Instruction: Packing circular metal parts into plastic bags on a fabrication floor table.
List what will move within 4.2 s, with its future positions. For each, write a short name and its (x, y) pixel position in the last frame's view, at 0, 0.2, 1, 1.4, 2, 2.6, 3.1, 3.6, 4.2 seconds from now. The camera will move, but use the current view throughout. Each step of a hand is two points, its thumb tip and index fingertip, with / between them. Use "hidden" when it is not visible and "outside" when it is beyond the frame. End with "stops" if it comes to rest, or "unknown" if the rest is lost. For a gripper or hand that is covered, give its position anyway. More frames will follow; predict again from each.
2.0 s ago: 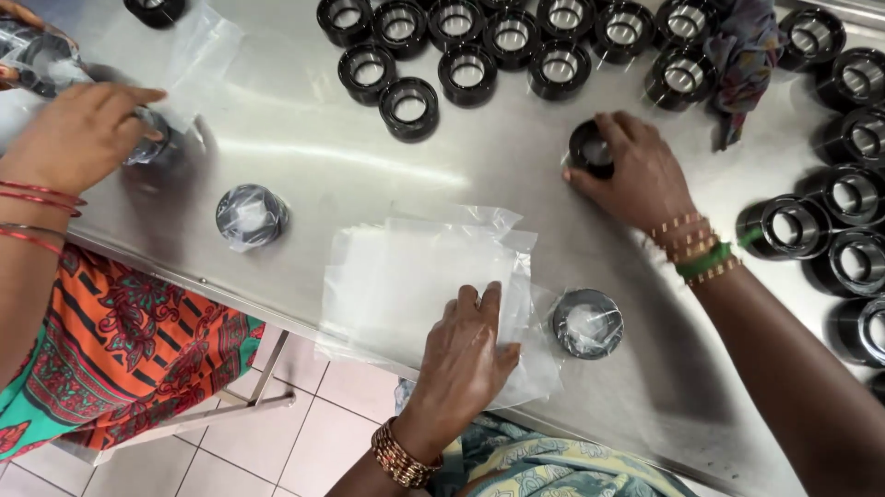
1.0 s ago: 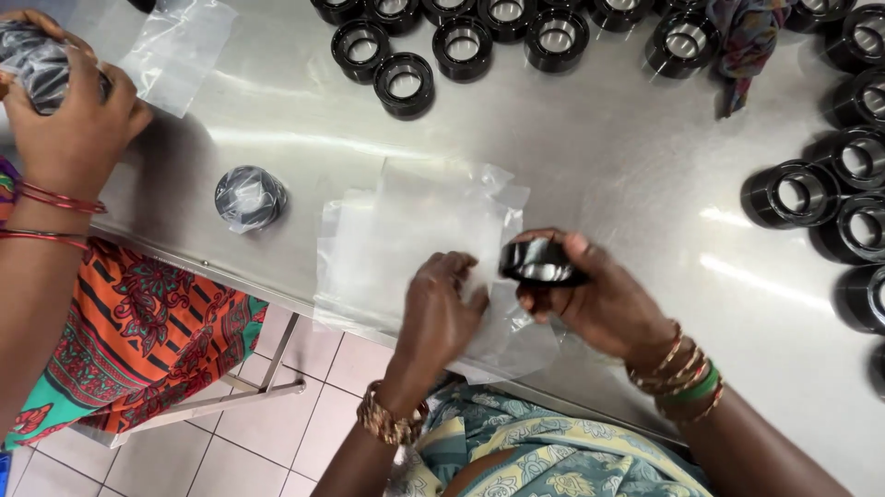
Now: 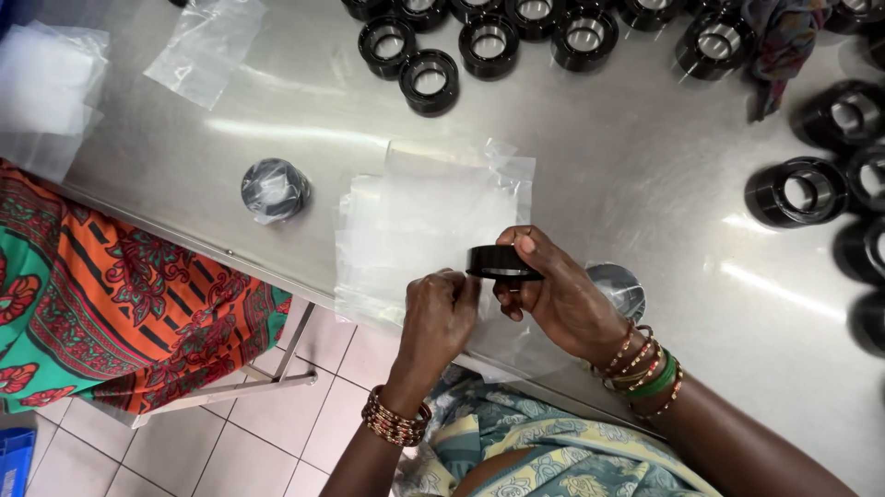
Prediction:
black metal ring: (503, 262) (493, 262) (537, 293) (512, 282) (344, 154) (345, 144) stops
black metal ring: (715, 48) (715, 48) (715, 48) (715, 48) (685, 61) (683, 109) (571, 157) (503, 231) (492, 289)
clear plastic bag: (463, 276) (464, 284) (526, 279) (502, 289) (342, 155) (343, 144) stops
clear plastic bag: hidden hidden hidden hidden hidden hidden hidden (480, 268) (502, 252)
grey patterned cloth: (784, 44) (784, 44) (784, 44) (784, 44) (784, 44) (779, 14) (722, 73) stops
left hand: (478, 281)/(464, 311) (469, 285)/(467, 311) (424, 312)/(405, 292) (464, 252)/(501, 253) (332, 168)/(334, 129) (522, 255)/(511, 227) (506, 240)/(473, 270) (469, 230)/(474, 251) (441, 263)/(457, 275)
right hand: (530, 241)/(501, 252) (514, 238)/(495, 254) (503, 278)/(473, 262) (482, 303)/(462, 274) (673, 104)/(677, 33) (661, 150)/(675, 72) (556, 198)/(573, 134) (524, 227)/(521, 229) (490, 249)/(471, 232)

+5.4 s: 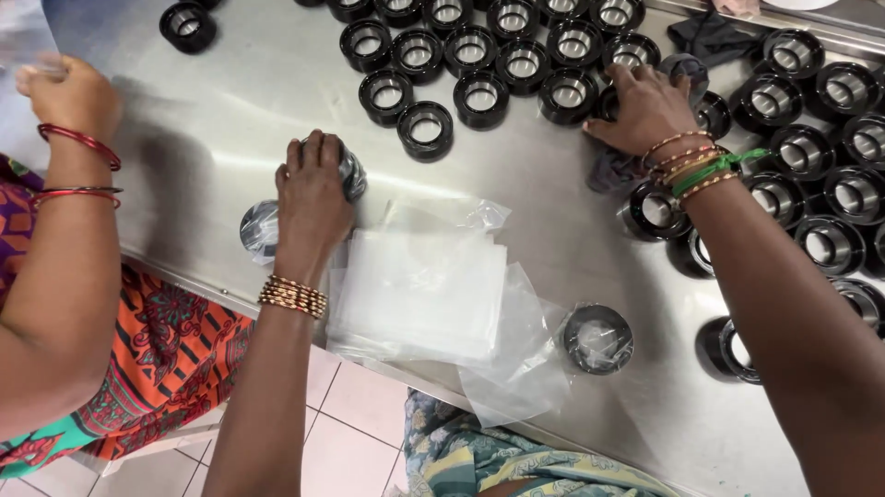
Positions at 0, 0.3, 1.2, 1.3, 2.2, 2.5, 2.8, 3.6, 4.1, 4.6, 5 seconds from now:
black metal ring: (611, 106) (609, 128) (583, 185) (583, 185) (541, 191) (518, 272) (510, 259) (491, 306) (298, 225) (278, 208) (280, 208)
stack of clear plastic bags: (422, 290) (422, 290) (422, 290) (422, 290) (422, 290) (422, 290) (422, 290) (422, 290) (422, 290) (422, 290) (400, 302)
clear plastic bag: hidden hidden hidden hidden hidden (481, 306) (497, 308) (489, 305) (298, 224) (278, 208) (280, 208)
grey patterned cloth: (643, 131) (650, 136) (613, 148) stops
left hand: (327, 198)/(329, 139) (376, 202)/(359, 147) (506, 310)/(483, 245) (506, 331)/(488, 252) (494, 264)/(470, 305) (482, 267)/(485, 293) (490, 253)/(480, 279) (461, 278)/(485, 259) (295, 240)/(311, 207) (289, 234)/(297, 188) (318, 221)/(271, 183)
right hand: (587, 136)/(609, 71) (583, 153)/(602, 87) (479, 244)/(489, 250) (485, 249)/(495, 258) (540, 232)/(551, 178) (545, 250)/(518, 259) (504, 255)/(529, 251) (482, 308)/(482, 269) (541, 267)/(533, 225) (440, 286)/(450, 213) (428, 295)/(449, 239)

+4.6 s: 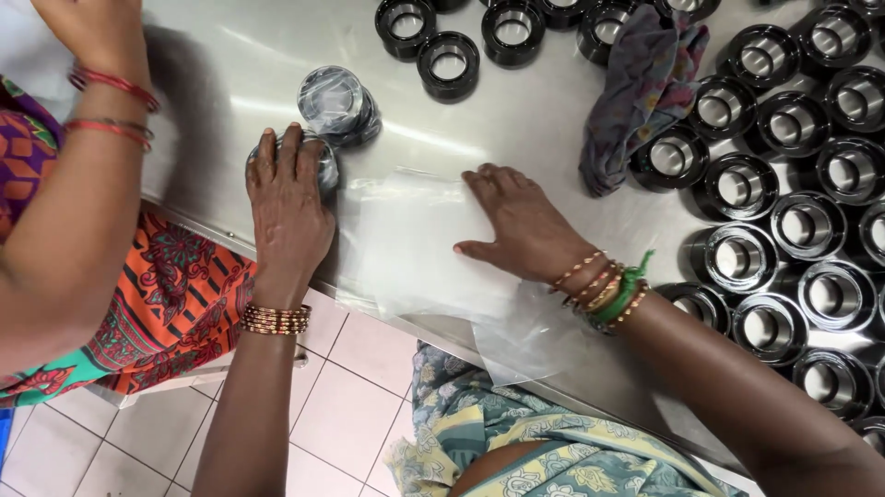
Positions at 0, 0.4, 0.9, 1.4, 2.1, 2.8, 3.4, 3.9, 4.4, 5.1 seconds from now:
black metal ring: (297, 163) (299, 163) (292, 174) (277, 181) (277, 181) (277, 181) (277, 181) (277, 181) hidden hidden
stack of clear plastic bags: (431, 248) (429, 259) (429, 260) (438, 275) (479, 235) (495, 147) (663, 65) (687, 81) (672, 86) (638, 89)
clear plastic bag: (532, 335) (532, 335) (532, 335) (532, 335) (532, 335) (468, 291) (414, 253) (402, 220) (420, 225) (435, 241)
clear plastic bag: (297, 163) (299, 163) (292, 174) (277, 181) (277, 181) (277, 181) (277, 181) (277, 181) hidden hidden
left hand: (307, 192)/(316, 143) (337, 179)/(288, 137) (324, 191)/(270, 159) (379, 251)/(330, 238) (390, 252)/(334, 230) (490, 277)/(482, 260) (411, 250)/(388, 234) (360, 235)/(308, 213) (401, 203)/(372, 194) (453, 218)/(417, 206)
right hand: (461, 250)/(474, 174) (449, 259)/(472, 203) (454, 262)/(474, 211) (456, 272)/(455, 228) (494, 224)/(495, 207) (522, 155)/(520, 117) (685, 69)/(679, 13) (707, 90)/(723, 34) (705, 95)/(716, 41) (689, 100)/(714, 43)

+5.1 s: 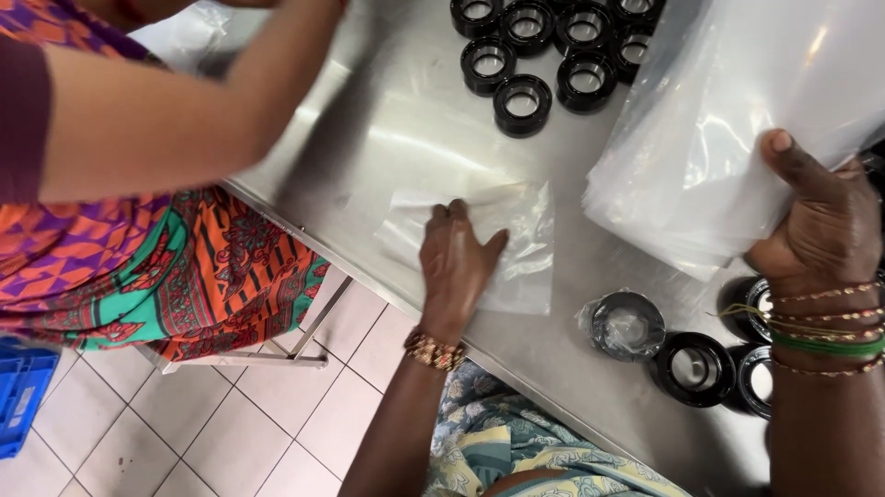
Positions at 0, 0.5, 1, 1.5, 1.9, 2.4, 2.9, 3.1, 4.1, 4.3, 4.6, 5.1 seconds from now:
stack of clear plastic bags: (726, 124) (688, 131) (710, 142) (825, 187) (854, 190) (851, 182) (596, 232) (597, 236) (536, 238) (572, 278) (557, 274) (535, 291)
clear plastic bag: (484, 248) (461, 272) (445, 242) (453, 253) (457, 245) (518, 227) hidden hidden hidden hidden hidden hidden
left hand: (503, 229)/(470, 213) (423, 260)/(415, 264) (411, 210)/(399, 215) (388, 241)/(387, 231) (446, 213)/(461, 219) (490, 204)/(492, 140) (491, 183)/(534, 168) (562, 213)/(563, 203) (528, 239)/(544, 203) (555, 233)/(569, 262) (544, 207)/(558, 244) (562, 249)/(569, 258)
right hand: (766, 143)/(793, 95) (713, 158)/(730, 111) (746, 157)/(781, 94) (874, 203)/(857, 169) outside (876, 218)/(873, 166) (639, 234)/(635, 203) (633, 243)/(631, 212) (554, 261)/(578, 250) (588, 225)/(589, 231) (581, 255)/(580, 259) (575, 245)/(564, 249)

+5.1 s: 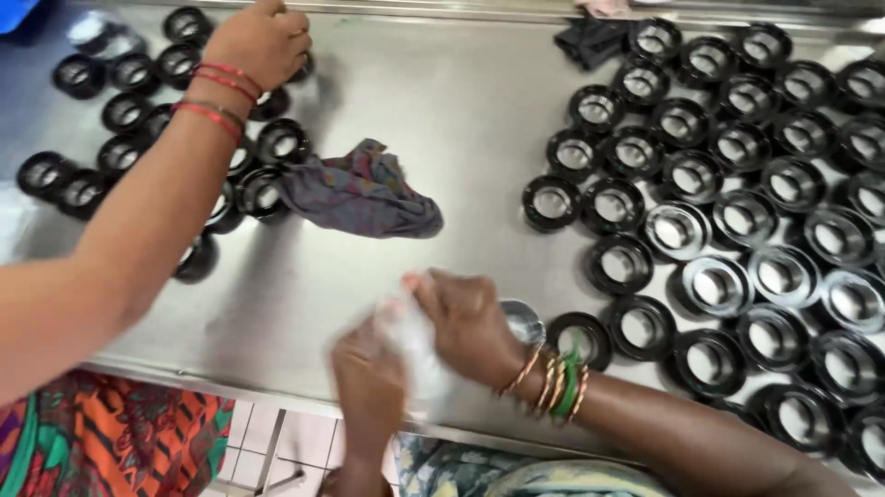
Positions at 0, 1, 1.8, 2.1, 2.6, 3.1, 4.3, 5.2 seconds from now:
black ring in a clear bag: (519, 324) (519, 324) (519, 324) (519, 324) (453, 284) (280, 341) stops
stack of clear plastic bags: (412, 348) (278, 397) (350, 349) stops
grey patterned cloth: (362, 196) (362, 196) (406, 144) (452, 137) (452, 137) (452, 137) (432, 133) outside
small pink rag: (604, 7) (604, 7) (604, 7) (604, 7) (604, 7) (604, 7) (604, 7) outside
left hand: (397, 312)/(416, 312) (381, 312)/(346, 340) (443, 323)/(411, 292) (434, 311)/(405, 255) (386, 365)/(351, 344) (381, 363)/(352, 330) (459, 182)/(443, 104) unknown
right hand: (405, 306)/(403, 310) (463, 259)/(459, 276) (420, 159)/(421, 134) (508, 214)/(499, 160) (438, 321)/(445, 259) (256, 376)/(232, 296) (794, 332)/(794, 296) outside

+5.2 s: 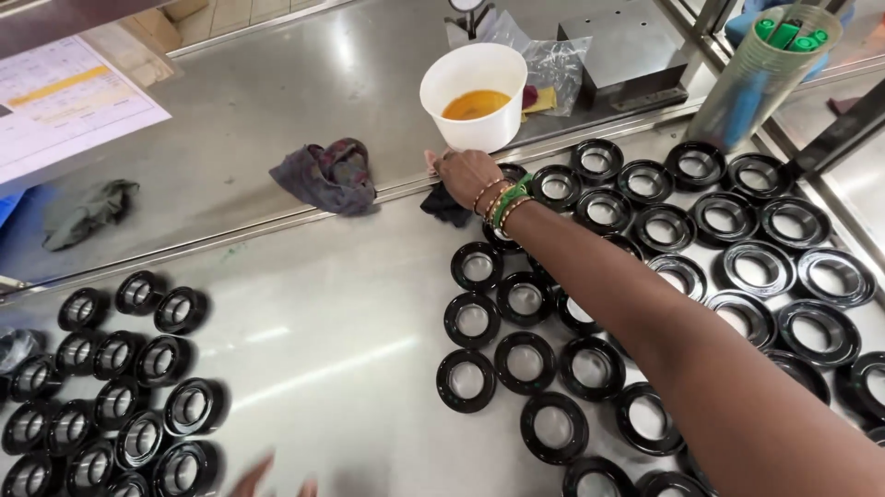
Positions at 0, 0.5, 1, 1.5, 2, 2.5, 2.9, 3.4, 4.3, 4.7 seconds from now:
small pink rag: (436, 163) (465, 134) (476, 81) (531, 70) (465, 327) (517, 308) (552, 270) (457, 368) (467, 326) (451, 369)
black metal ring: (466, 380) (466, 380) (466, 380) (468, 356) (442, 339) (398, 331) (262, 306) stops
black metal ring: (472, 319) (472, 319) (472, 319) (472, 319) (472, 319) (472, 319) (480, 277) (448, 359) (258, 414) (258, 414)
black metal ring: (526, 362) (526, 362) (526, 362) (526, 362) (526, 362) (526, 362) (526, 362) (526, 362) (420, 352) (465, 372)
right hand: (435, 163)/(440, 163) (478, 104)/(465, 111) (469, 73)/(483, 79) (518, 69)/(516, 84) (472, 310)/(451, 316) (531, 288)/(513, 285) (563, 251)/(548, 244) (457, 320)/(436, 335) (467, 313)/(453, 308) (456, 335)/(434, 348)

